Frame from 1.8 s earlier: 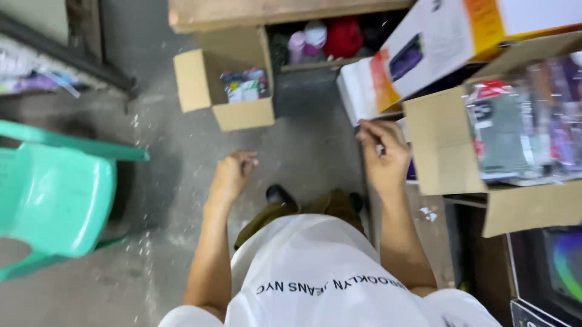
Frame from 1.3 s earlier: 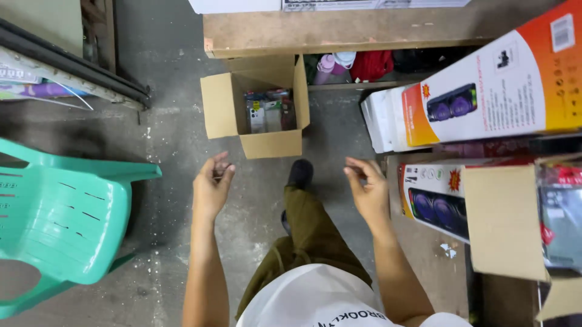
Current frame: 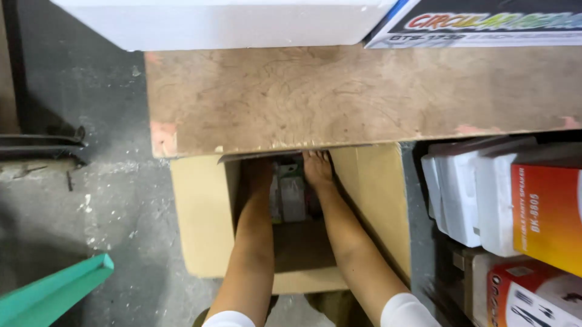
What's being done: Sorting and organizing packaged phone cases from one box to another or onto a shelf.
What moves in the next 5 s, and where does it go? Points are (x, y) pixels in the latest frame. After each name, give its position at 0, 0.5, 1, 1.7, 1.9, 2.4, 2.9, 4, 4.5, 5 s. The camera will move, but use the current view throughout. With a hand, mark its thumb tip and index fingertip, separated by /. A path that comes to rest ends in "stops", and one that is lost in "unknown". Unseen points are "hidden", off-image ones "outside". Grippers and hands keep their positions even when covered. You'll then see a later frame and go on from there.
teal cartoon phone case in plastic sleeve: hidden hidden (294, 215) outside outside outside hidden outside outside outside
clear phone case with black ring in plastic sleeve: hidden hidden (346, 240) (566, 322) outside outside hidden hidden hidden hidden
left hand: (256, 156)/(256, 154) (270, 153)/(269, 160) (284, 224)/(279, 214) outside outside outside outside unknown
right hand: (305, 162)/(303, 151) (310, 162)/(309, 159) (341, 256)/(355, 243) outside outside outside outside outside outside outside

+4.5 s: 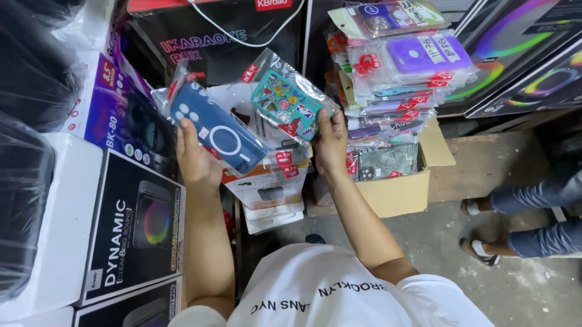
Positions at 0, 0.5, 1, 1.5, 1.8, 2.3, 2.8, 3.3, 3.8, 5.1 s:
blue phone case with white ring in plastic sleeve: (216, 128) (232, 143) (192, 154) (239, 136) (259, 119) (264, 102) (228, 121) (206, 132) (213, 128) (225, 146)
teal cartoon phone case in plastic sleeve: (286, 104) (284, 139) (281, 131) (248, 117) (247, 115) (245, 112) (243, 109) (216, 116) (225, 115) hidden
white flat retail case package: hidden hidden hidden hidden hidden hidden (276, 122) (272, 95) (280, 90) (277, 125)
left hand: (182, 123)/(192, 112) (224, 130)/(225, 126) (168, 140)/(186, 142) (213, 125)/(216, 122) (249, 102)/(239, 103) (258, 93)/(246, 91) (225, 116)/(225, 118) (199, 121)/(208, 119) (203, 131)/(212, 119) (229, 148)/(216, 131)
right hand: (323, 110)/(323, 108) (293, 105)/(291, 105) (297, 90)/(297, 92) (275, 138)/(277, 141) (301, 118)/(299, 120) (270, 109)/(280, 90) (269, 157)/(289, 120) (293, 116)/(292, 110) (318, 103)/(318, 97) (283, 152)/(305, 134)

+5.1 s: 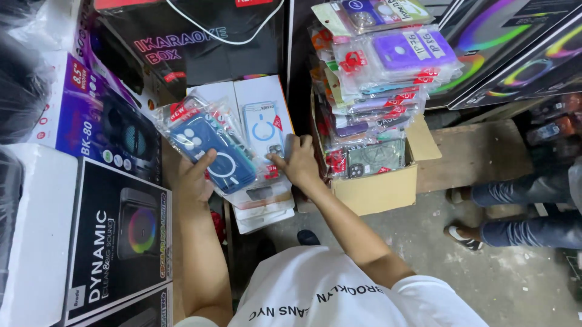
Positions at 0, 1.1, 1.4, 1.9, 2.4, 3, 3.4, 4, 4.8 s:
blue phone case with white ring in plastic sleeve: (211, 153) (252, 159) (247, 135) (251, 124) (219, 114) (212, 104) (213, 107) (203, 113) (215, 108)
brown cloth: (196, 129) (196, 129) (196, 129) (207, 110) hidden hidden hidden hidden hidden
left hand: (215, 155)/(202, 137) (258, 167)/(251, 138) (247, 130)/(228, 115) (221, 125)/(217, 105) (187, 108)/(182, 86) (225, 118)/(228, 101) (220, 99)/(220, 85) (207, 102)/(190, 87) (235, 105)/(231, 93)
right hand: (271, 157)/(292, 138) (260, 110)/(248, 96) (270, 132)/(278, 116) (256, 121)/(270, 114) (225, 124)/(240, 101) (226, 141)/(235, 110) (222, 134)/(238, 107) (219, 113)/(214, 99) (239, 118)/(238, 120)

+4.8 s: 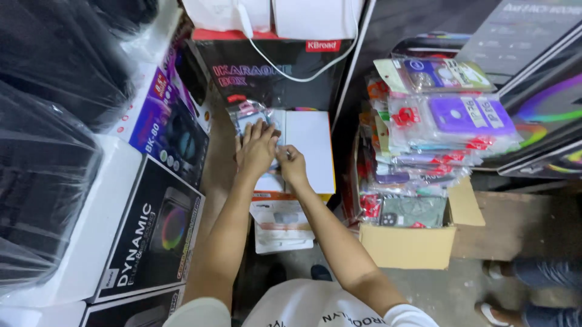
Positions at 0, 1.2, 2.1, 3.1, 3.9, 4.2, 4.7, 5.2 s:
blue phone case with white ring in plastic sleeve: (257, 134) (251, 118) (264, 127) (316, 141) (310, 164) stops
teal cartoon phone case in plastic sleeve: (264, 148) (264, 148) (264, 148) (264, 148) (264, 148) (264, 148) (274, 135) (268, 142)
left hand: (276, 135)/(275, 123) (253, 141)/(240, 129) (271, 145)/(271, 131) (213, 170)/(213, 154) (277, 135)/(278, 127) (270, 154)/(271, 141) (223, 128)/(220, 121) (259, 120)/(256, 110)
right hand: (277, 146)/(276, 148) (277, 134)/(275, 132) (271, 156)/(274, 154) (321, 144)/(327, 134) (279, 181)/(273, 159) (278, 174)/(271, 156) (278, 146)/(280, 138) (271, 155)/(277, 156)

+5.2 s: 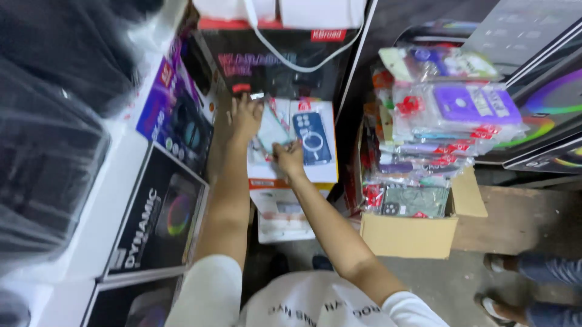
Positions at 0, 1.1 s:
teal cartoon phone case in plastic sleeve: (271, 130) (246, 138)
left hand: (263, 113)/(261, 103) (272, 144)/(271, 137)
right hand: (275, 147)/(281, 148) (267, 162)/(269, 152)

